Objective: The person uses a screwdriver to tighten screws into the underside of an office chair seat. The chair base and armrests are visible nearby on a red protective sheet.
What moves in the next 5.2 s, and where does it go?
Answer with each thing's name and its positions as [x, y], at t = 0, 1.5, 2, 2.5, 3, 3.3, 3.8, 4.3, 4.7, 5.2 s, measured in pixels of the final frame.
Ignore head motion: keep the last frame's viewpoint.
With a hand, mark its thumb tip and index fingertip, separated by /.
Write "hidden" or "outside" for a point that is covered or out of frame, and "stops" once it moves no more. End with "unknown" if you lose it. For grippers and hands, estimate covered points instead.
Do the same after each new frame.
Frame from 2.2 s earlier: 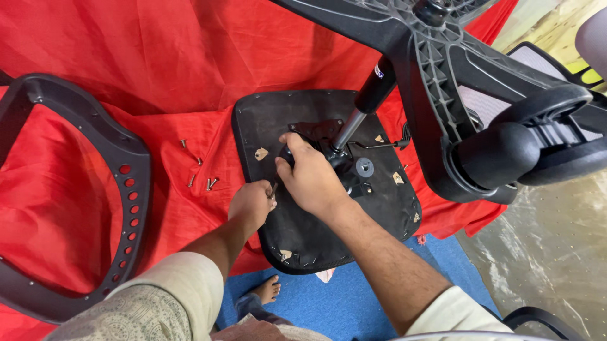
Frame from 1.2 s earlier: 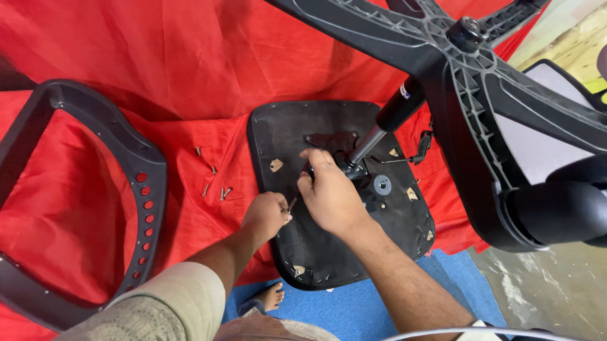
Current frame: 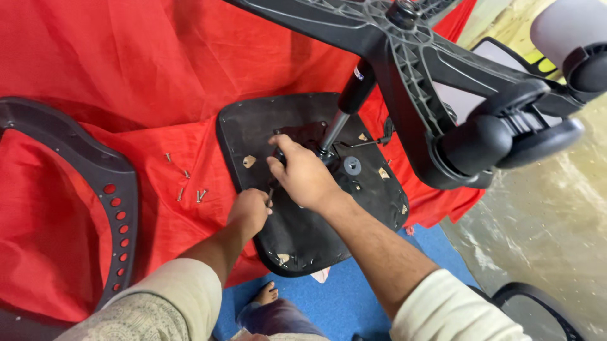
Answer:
black-handled screwdriver: [278, 164] [299, 180] [307, 163] [304, 170] [300, 173] [299, 172] [299, 174] [297, 179] [295, 175] [285, 172]
left hand: [266, 209]/[268, 207] [275, 206]/[274, 205] [277, 209]/[273, 203] [278, 208]/[274, 202] [279, 207]/[274, 202] [279, 208]/[274, 202] [279, 207]/[274, 201] [277, 207]/[273, 199] [273, 205]/[274, 202] [272, 205]/[271, 201]
right hand: [268, 160]/[271, 141] [296, 189]/[302, 168] [310, 162]/[315, 138] [304, 168]/[306, 148] [296, 176]/[298, 156] [296, 175]/[298, 155] [295, 177]/[296, 154] [289, 169]/[289, 155] [292, 168]/[301, 157] [280, 168]/[286, 158]

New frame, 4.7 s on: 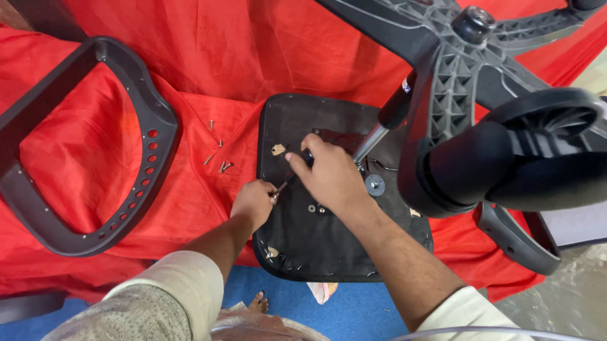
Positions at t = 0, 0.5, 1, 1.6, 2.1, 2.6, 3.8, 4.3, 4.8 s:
black-handled screwdriver: [296, 169] [288, 161] [289, 158] [282, 162] [278, 164] [280, 162] [288, 166] [289, 162] [287, 157]
left hand: [273, 197]/[276, 195] [273, 197]/[274, 194] [274, 204]/[277, 200] [272, 214]/[269, 206] [261, 204]/[259, 209] [262, 201]/[263, 201] [274, 198]/[275, 203] [275, 210]/[274, 202] [275, 205]/[273, 202]
right hand: [294, 159]/[309, 154] [283, 155]/[294, 149] [283, 155]/[295, 145] [280, 153]/[286, 139] [278, 155]/[287, 134] [280, 153]/[292, 136] [281, 161]/[289, 155] [281, 157]/[289, 147] [280, 155]/[290, 148]

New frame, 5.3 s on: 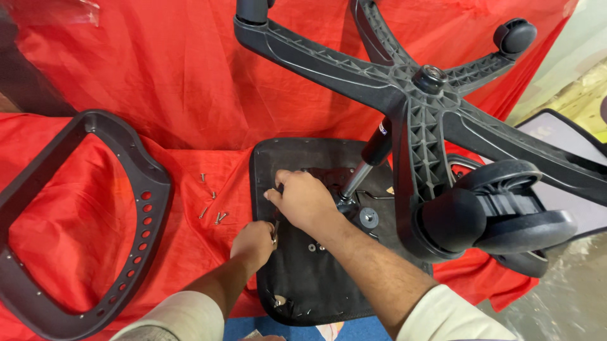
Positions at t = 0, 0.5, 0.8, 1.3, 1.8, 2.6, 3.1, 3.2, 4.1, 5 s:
black-handled screwdriver: [279, 199] [281, 199] [278, 212] [279, 212] [278, 219] [280, 211] [283, 208] [284, 209] [281, 210] [276, 208]
left hand: [272, 241]/[273, 238] [276, 250]/[271, 243] [273, 245]/[271, 242] [274, 241]/[271, 237] [274, 244]/[270, 238] [268, 246]/[271, 237] [273, 263]/[273, 238] [275, 268]/[272, 239] [279, 267]/[280, 246] [276, 251]/[271, 246]
right hand: [271, 197]/[284, 191] [270, 195]/[283, 185] [272, 196]/[277, 164] [271, 200]/[273, 172] [281, 201]/[284, 163] [271, 203]/[287, 197] [277, 205]/[285, 190] [279, 205]/[279, 184] [270, 195]/[284, 183] [266, 201]/[275, 196]

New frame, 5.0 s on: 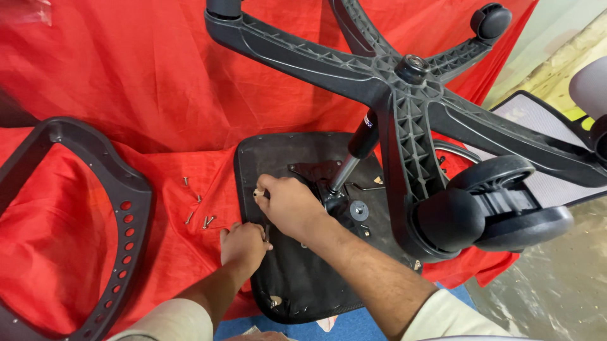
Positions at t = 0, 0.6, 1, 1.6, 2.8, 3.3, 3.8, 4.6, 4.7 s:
black-handled screwdriver: [267, 205] [276, 207] [288, 207] [283, 209] [277, 210] stops
left hand: [270, 247]/[264, 243] [270, 243]/[265, 239] [268, 240]/[264, 237] [268, 238]/[263, 236] [266, 237]/[268, 232] [265, 236]/[266, 234] [265, 234]/[264, 234] [263, 244]/[262, 240] [263, 242]/[263, 238]
right hand: [256, 198]/[264, 192] [271, 211]/[273, 188] [283, 213]/[293, 192] [278, 214]/[286, 197] [272, 213]/[282, 194] [269, 201]/[285, 195] [263, 201]/[278, 197] [269, 203]/[272, 183] [267, 204]/[275, 192]

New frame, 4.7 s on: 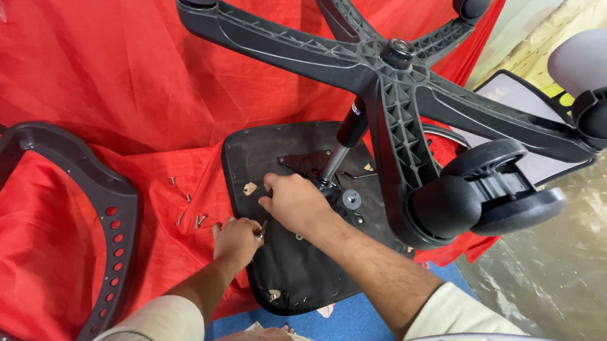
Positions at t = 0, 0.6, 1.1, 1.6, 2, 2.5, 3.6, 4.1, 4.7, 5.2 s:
right hand: [262, 202]/[270, 189] [259, 200]/[274, 194] [263, 201]/[277, 199] [269, 199]/[286, 196] [263, 200]/[269, 192] [265, 203]/[271, 188] [260, 201]/[274, 196] [256, 209]/[268, 199] [265, 204]/[279, 194] [261, 203]/[279, 197]

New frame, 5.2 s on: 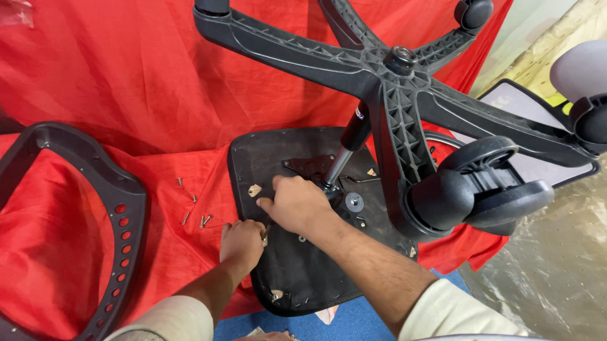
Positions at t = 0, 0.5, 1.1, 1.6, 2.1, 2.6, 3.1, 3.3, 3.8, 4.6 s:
right hand: [264, 203]/[282, 198] [266, 211]/[279, 195] [270, 207]/[284, 194] [264, 205]/[284, 190] [268, 201]/[283, 193] [264, 205]/[283, 199] [262, 208]/[278, 195] [265, 211]/[268, 195] [257, 202]/[265, 187] [269, 214]/[283, 195]

